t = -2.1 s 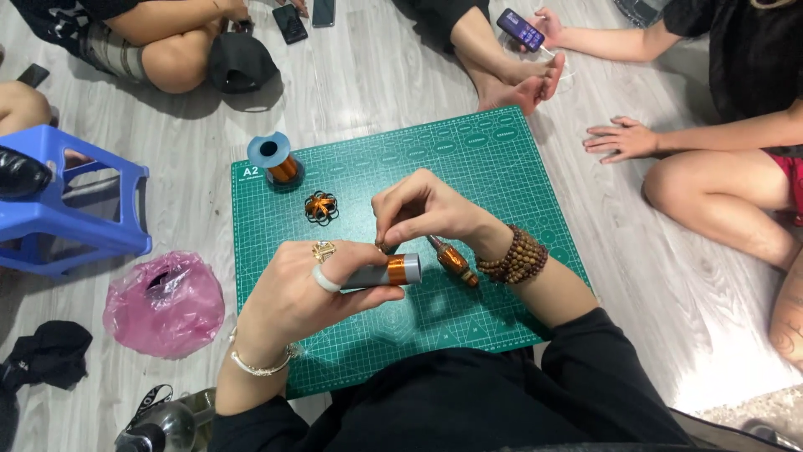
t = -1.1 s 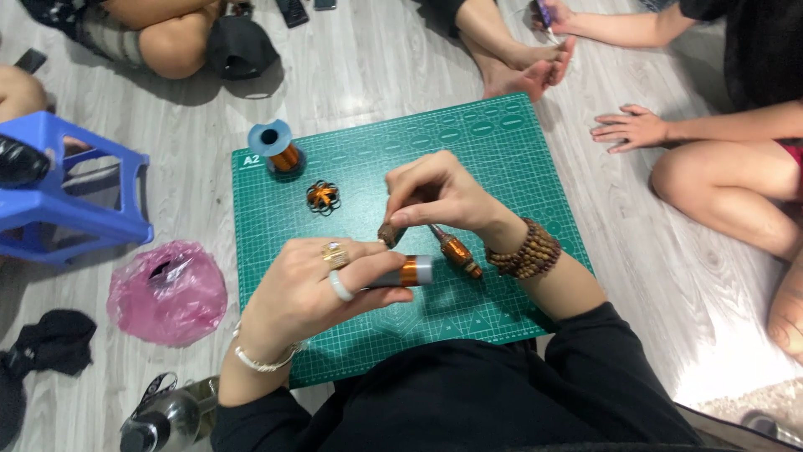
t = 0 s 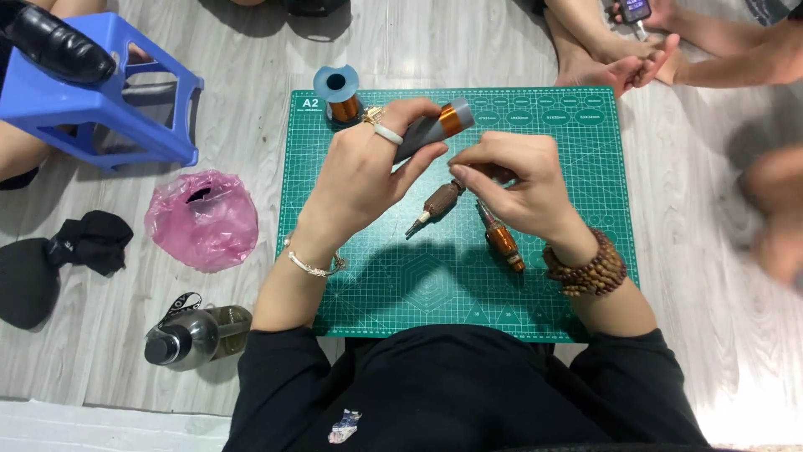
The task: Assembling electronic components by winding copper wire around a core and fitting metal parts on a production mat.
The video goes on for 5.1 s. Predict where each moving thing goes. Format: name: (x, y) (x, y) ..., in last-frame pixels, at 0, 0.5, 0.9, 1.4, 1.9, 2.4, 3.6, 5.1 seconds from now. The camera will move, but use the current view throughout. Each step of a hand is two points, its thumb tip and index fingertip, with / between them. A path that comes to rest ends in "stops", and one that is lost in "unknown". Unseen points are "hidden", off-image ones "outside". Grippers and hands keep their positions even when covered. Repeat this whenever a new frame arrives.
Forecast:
grey tube with copper wire coil: (433, 128) (456, 184) (468, 198) (454, 166) (460, 164) (464, 166) (450, 172) (432, 152)
left hand: (437, 140)/(437, 103) (457, 186)/(447, 175) (471, 202)/(477, 181) (448, 184)/(447, 138) (453, 183)/(455, 141) (466, 179)/(466, 143) (451, 187)/(447, 152) (434, 166)/(422, 135)
right hand: (456, 166)/(450, 173) (475, 159)/(472, 162) (469, 158)/(462, 164) (457, 189)/(455, 139) (463, 183)/(462, 140) (472, 184)/(470, 148) (479, 148)/(463, 113) (469, 170)/(462, 162)

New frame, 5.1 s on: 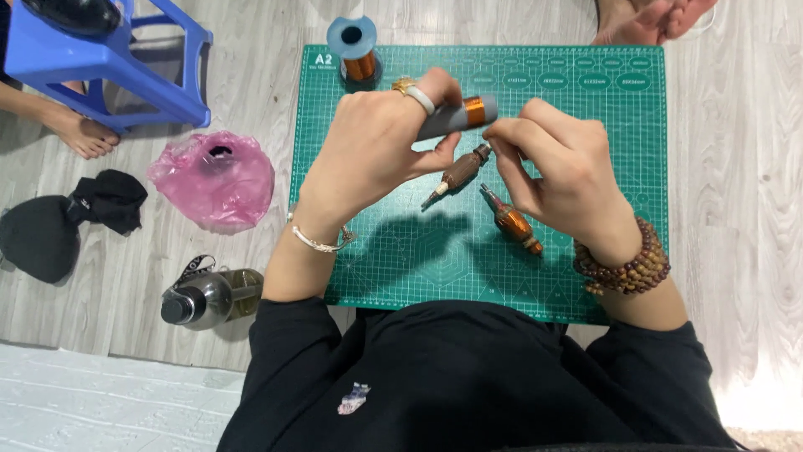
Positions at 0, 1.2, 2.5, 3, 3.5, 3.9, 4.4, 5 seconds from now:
grey tube with copper wire coil: (457, 118) (487, 194) (472, 137) (472, 135) (477, 134) (479, 132) (482, 130) (481, 123)
left hand: (457, 135)/(447, 99) (482, 193)/(485, 170) (473, 144)/(482, 111) (472, 140)/(487, 106) (472, 139)/(482, 105) (476, 133)/(485, 105) stops
right hand: (496, 141)/(489, 131) (484, 157)/(481, 161) (490, 149)/(487, 102) (491, 150)/(493, 101) (481, 143)/(486, 88) (486, 137)/(488, 91) stops

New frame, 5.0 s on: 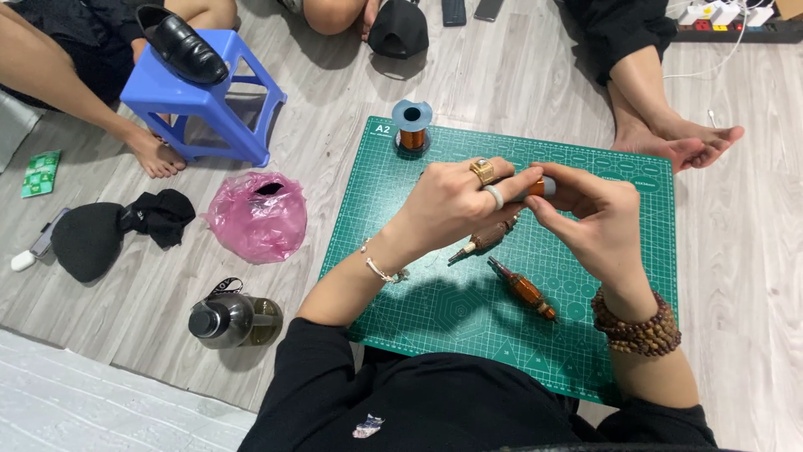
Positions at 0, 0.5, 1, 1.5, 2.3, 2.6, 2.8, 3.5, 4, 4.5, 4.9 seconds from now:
grey tube with copper wire coil: (524, 190) (524, 196) (526, 218) (520, 211) (522, 222) (525, 232) (526, 235) (511, 198) (504, 164) (494, 181) (498, 202)
copper-wound motor armature: (523, 289) (523, 289) (523, 289) (523, 289) (523, 289) (523, 289) (523, 289) (523, 289) (523, 289) (523, 289) (491, 279)
left hand: (521, 194)/(534, 171) (521, 207)/(536, 178) (526, 226)/(542, 199) (521, 217)/(536, 189) (527, 233)/(539, 205) (528, 240)/(542, 213) (524, 245)/(531, 223) (520, 212)/(515, 183) (511, 186)/(513, 148) (487, 192)/(499, 162) (499, 216)/(503, 189)
right hand: (529, 201)/(535, 166) (618, 90)/(589, 114) outside/(601, 14) unknown

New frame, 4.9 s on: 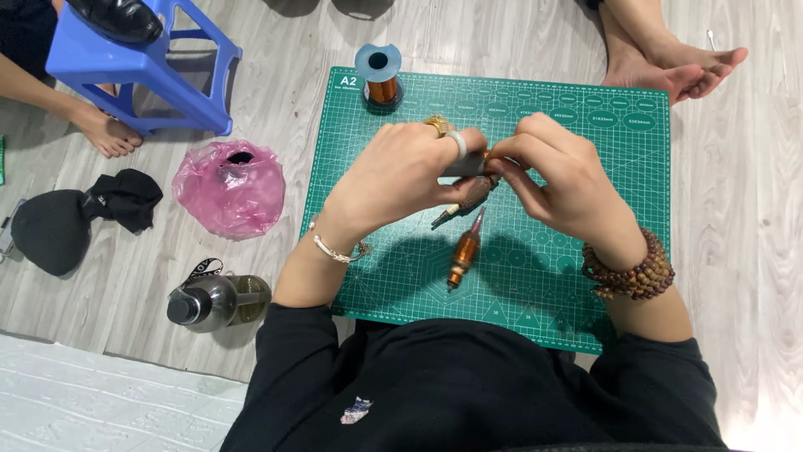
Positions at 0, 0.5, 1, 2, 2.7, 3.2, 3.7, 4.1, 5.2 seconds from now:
grey tube with copper wire coil: (470, 163) (481, 181) (487, 178) (473, 121) (468, 124) (475, 135) (468, 119) (459, 106) (486, 174)
copper-wound motor armature: (467, 250) (444, 232) stops
left hand: (473, 178)/(474, 148) (485, 198)/(483, 174) (493, 192)/(508, 162) (474, 142)/(502, 87) (462, 142)/(492, 90) (470, 154)/(499, 96) (461, 133)/(486, 92) (461, 123)/(450, 93) (484, 184)/(475, 165)
right hand: (492, 154)/(487, 156) (500, 149)/(494, 159) (494, 152)/(492, 162) (487, 167)/(482, 169) (492, 161)/(481, 155) (489, 166)/(481, 161) (487, 163)/(475, 157) (485, 168)/(475, 164) (515, 154)/(513, 148)

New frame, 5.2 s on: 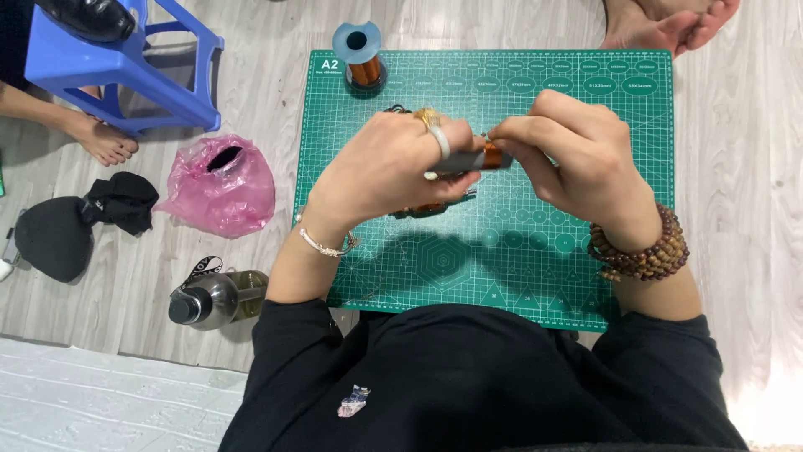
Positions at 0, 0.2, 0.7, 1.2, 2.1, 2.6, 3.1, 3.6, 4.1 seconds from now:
grey tube with copper wire coil: (472, 157) (481, 180) (484, 160) (485, 134) (496, 132) (486, 140) (465, 139) (473, 146) (459, 130)
left hand: (471, 167)/(458, 148) (478, 187)/(466, 169) (474, 168)/(488, 134) (479, 147)/(486, 112) (486, 145)/(498, 110) (482, 148)/(490, 113) (470, 152)/(472, 109) (471, 154)/(478, 133) (465, 141)/(486, 87)
right hand: (502, 132)/(498, 127) (495, 143)/(496, 140) (494, 129)/(486, 126) (488, 153)/(488, 92) (499, 144)/(496, 93) (523, 124)/(487, 101) (477, 144)/(471, 144) (482, 131)/(480, 144) (476, 127)/(477, 148)

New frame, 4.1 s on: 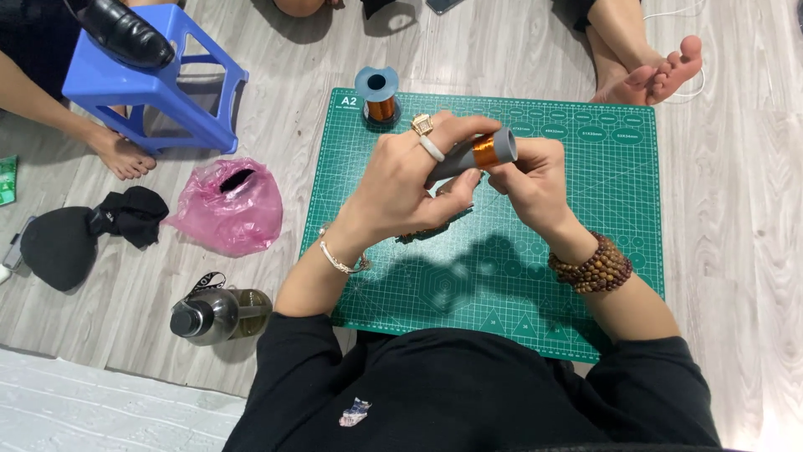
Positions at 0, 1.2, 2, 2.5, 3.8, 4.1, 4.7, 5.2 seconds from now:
grey tube with copper wire coil: (473, 156) (452, 130) (488, 175) (502, 198) (496, 158) stops
left hand: (478, 165)/(498, 120) (464, 135)/(457, 111) (490, 171)/(494, 149) (497, 202)/(500, 184) (488, 173)/(493, 138) (486, 172)/(494, 137) (490, 170)/(497, 135) (492, 166)/(498, 131)
right hand: (485, 156)/(485, 175) (473, 173)/(459, 176) (512, 164)/(513, 159) (507, 163)/(504, 164) (496, 178)/(509, 120) (499, 179)/(506, 126) (502, 176)/(509, 131) (501, 170)/(507, 124)

